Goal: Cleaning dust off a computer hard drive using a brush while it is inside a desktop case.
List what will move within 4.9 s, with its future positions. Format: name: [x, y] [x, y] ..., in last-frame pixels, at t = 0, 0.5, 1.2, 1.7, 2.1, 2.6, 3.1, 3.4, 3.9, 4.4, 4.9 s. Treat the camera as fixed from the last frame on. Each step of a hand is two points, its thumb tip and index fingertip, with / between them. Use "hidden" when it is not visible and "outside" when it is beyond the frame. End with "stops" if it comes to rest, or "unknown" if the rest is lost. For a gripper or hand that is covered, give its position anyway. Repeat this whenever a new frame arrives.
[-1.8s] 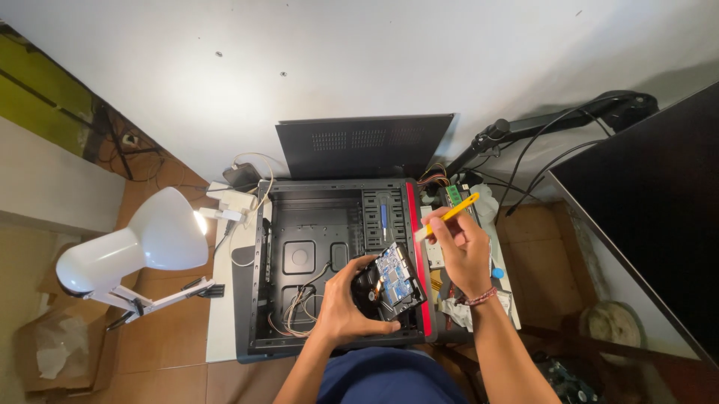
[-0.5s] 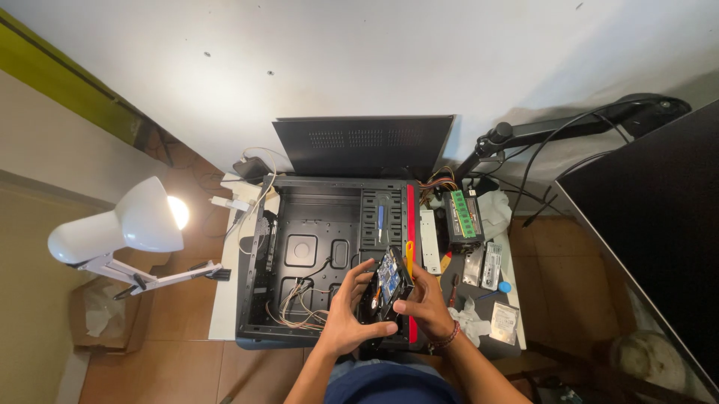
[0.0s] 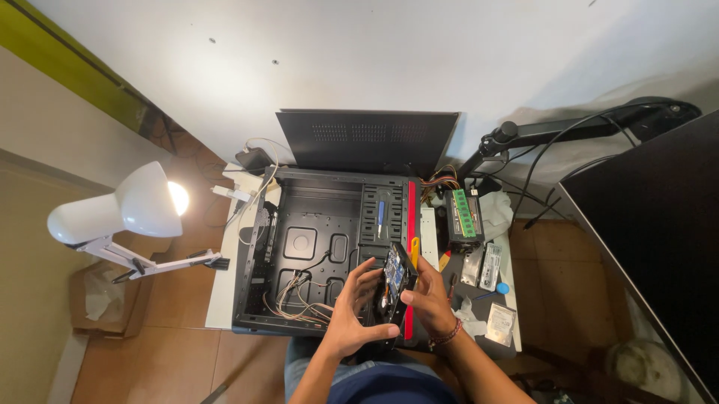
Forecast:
black hard drive with blue circuit board: [392, 287] [388, 280] [377, 267] [366, 272] [348, 265] [314, 241] [297, 240] [301, 240] [322, 247] [353, 264] [367, 271]
small yellow-handled brush: [415, 259] [411, 261] [401, 252] [390, 254] [377, 240] [381, 211] [349, 216] [350, 218] [376, 220] [404, 230] [417, 227]
left hand: [396, 331]/[371, 259] [394, 319]/[369, 254] [378, 299]/[360, 244] [369, 294]/[366, 250] [352, 290]/[349, 241] [307, 274]/[311, 217] [290, 270]/[302, 214] [294, 271]/[304, 213] [321, 281]/[323, 222] [358, 300]/[347, 238] [373, 308]/[358, 244]
right hand: [404, 294]/[396, 254] [394, 287]/[396, 250] [382, 271]/[386, 242] [371, 276]/[377, 248] [392, 235]/[370, 232] [375, 212]/[369, 206] [346, 216]/[337, 215] [348, 215]/[338, 220] [375, 214]/[362, 224] [402, 222]/[391, 237] [417, 222]/[403, 228]

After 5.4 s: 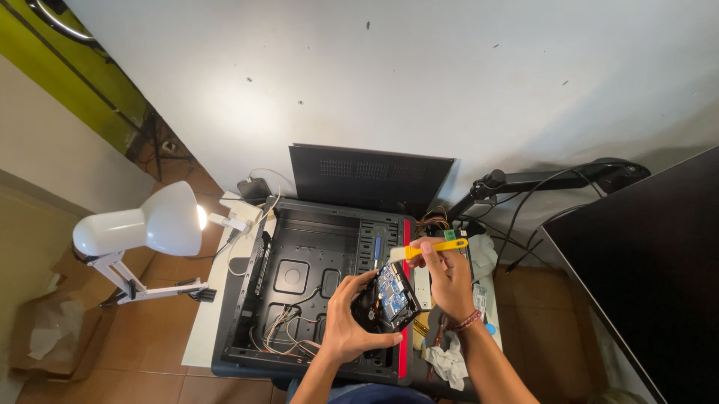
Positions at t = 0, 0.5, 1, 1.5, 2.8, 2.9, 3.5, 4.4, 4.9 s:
black hard drive with blue circuit board: [388, 300] [388, 297] [380, 294] [368, 287] [330, 272] [327, 271] [310, 290] [293, 282] [299, 282]
small yellow-handled brush: [428, 249] [435, 253] [437, 264] [420, 266] [361, 262] [378, 259] [378, 286] [337, 288] [358, 274]
left hand: [399, 335]/[376, 272] [403, 333]/[376, 272] [395, 329]/[372, 269] [377, 322]/[361, 261] [325, 308]/[322, 246] [322, 306]/[319, 246] [294, 323]/[317, 264] [278, 317]/[301, 257] [286, 317]/[306, 257]
right hand: [427, 246]/[413, 247] [438, 245]/[422, 255] [439, 256]/[424, 269] [416, 262]/[407, 277] [351, 263]/[362, 270] [369, 252]/[375, 258] [381, 280]/[367, 288] [329, 287]/[325, 293] [360, 266]/[348, 274]

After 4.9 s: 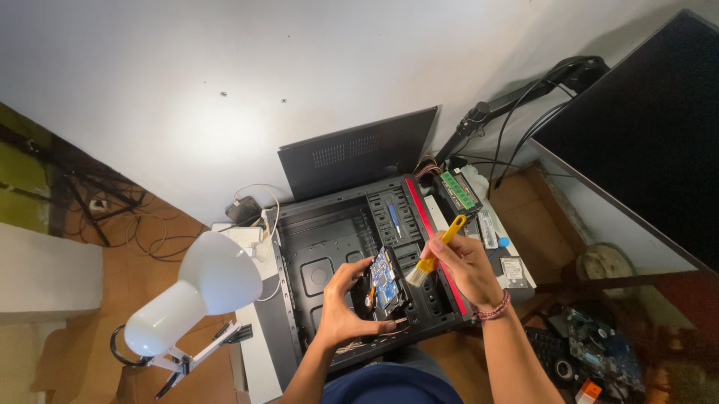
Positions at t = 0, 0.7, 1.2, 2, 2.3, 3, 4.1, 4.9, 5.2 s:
black hard drive with blue circuit board: [382, 285] [407, 269] [431, 250] [435, 252] [428, 256] [408, 261] [411, 260] [407, 261] [398, 257]
small yellow-handled brush: [436, 251] [436, 261] [456, 238] [467, 219] [463, 222] [451, 235] [443, 211] [440, 241] [440, 250]
left hand: [391, 324]/[372, 259] [411, 271]/[391, 254] [453, 283]/[409, 239] [464, 284]/[413, 241] [455, 288]/[409, 245] [431, 292]/[391, 249] [436, 291]/[390, 249] [433, 293]/[386, 252] [422, 287]/[387, 248]
right hand: [436, 244]/[424, 256] [427, 288]/[413, 239] [447, 260]/[430, 217] [459, 223]/[449, 229] [453, 229]/[439, 229] [440, 240]/[428, 239] [435, 211]/[422, 212] [432, 247]/[423, 251] [432, 260]/[428, 268]

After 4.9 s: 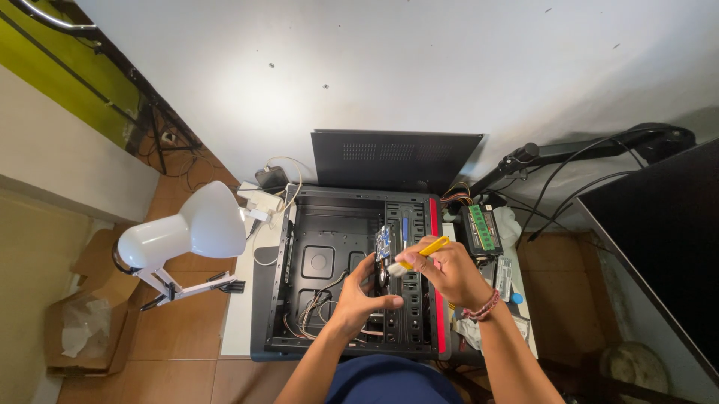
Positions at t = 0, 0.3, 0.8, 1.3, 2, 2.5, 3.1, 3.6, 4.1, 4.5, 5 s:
black hard drive with blue circuit board: [389, 267] [383, 260] [374, 260] [360, 258] [353, 260] [355, 259] [354, 255] [357, 250] [370, 251] [376, 250] [380, 239]
small yellow-handled brush: [419, 256] [417, 264] [400, 259] [386, 266] [374, 264] [372, 266] [392, 258] [389, 264] [402, 266] [410, 260] [420, 261]
left hand: [399, 304]/[376, 253] [391, 295]/[377, 250] [379, 290]/[371, 251] [361, 285]/[361, 252] [353, 281]/[359, 253] [352, 282]/[359, 256] [354, 283]/[360, 244] [363, 290]/[347, 235] [370, 275]/[360, 238] [379, 264]/[366, 241] [384, 250]/[369, 241]
right hand: [408, 258]/[401, 259] [403, 270]/[400, 278] [388, 259]/[383, 266] [374, 264]/[369, 274] [362, 262]/[359, 273] [361, 262]/[359, 271] [378, 258]/[374, 245] [374, 263]/[377, 247] [382, 264]/[388, 247] [399, 259]/[390, 246] [415, 251]/[406, 261]

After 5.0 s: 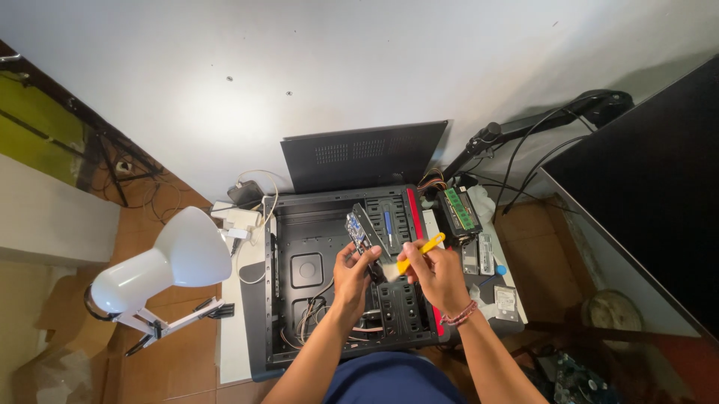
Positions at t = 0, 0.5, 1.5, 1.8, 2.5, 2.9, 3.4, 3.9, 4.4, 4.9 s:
black hard drive with blue circuit board: [370, 241] [364, 240] [382, 239] [393, 237] [394, 246] [395, 244] [404, 262] [390, 263] [387, 248] [387, 253]
small yellow-handled brush: [415, 256] [418, 255] [428, 253] [443, 254] [444, 261] [444, 257] [445, 233] [423, 236] [419, 254] [417, 257]
left hand: [376, 252]/[358, 245] [369, 247]/[350, 243] [377, 252]/[361, 240] [357, 255]/[362, 238] [372, 262]/[391, 238] [384, 265]/[395, 236] [400, 279]/[408, 248] [389, 278]/[392, 256] [356, 271]/[360, 257] [362, 269]/[364, 252]
right hand: [409, 248]/[401, 259] [409, 248]/[404, 256] [412, 254]/[409, 241] [431, 250]/[419, 240] [437, 249]/[441, 263] [438, 247]/[427, 249] [426, 236]/[417, 218] [404, 247]/[403, 233] [408, 240]/[406, 236] [413, 242]/[407, 240]

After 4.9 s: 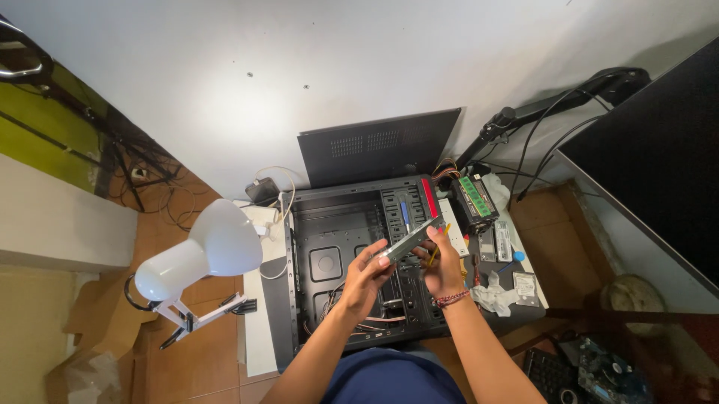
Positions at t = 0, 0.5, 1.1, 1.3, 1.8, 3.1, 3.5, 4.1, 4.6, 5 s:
black hard drive with blue circuit board: [409, 242] [414, 251] [422, 249] [426, 250] [434, 249] [425, 247] [424, 243] stops
small yellow-handled brush: [438, 246] [441, 248] [449, 243] [479, 234] [465, 243] [467, 230] [470, 220] [463, 235] [461, 232] [456, 233]
left hand: [385, 259]/[385, 243] [405, 267]/[396, 242] [414, 268]/[399, 244] [424, 274]/[403, 245] [435, 275]/[411, 245] [424, 271]/[405, 244] [423, 267]/[403, 240] stops
right hand: [435, 230]/[428, 229] [439, 230]/[428, 240] [450, 225]/[432, 237] [483, 222]/[468, 230] [464, 237]/[454, 248] [468, 224]/[451, 233] [473, 210]/[458, 220] [462, 231]/[448, 241] [461, 228]/[447, 236] [456, 228]/[444, 237]

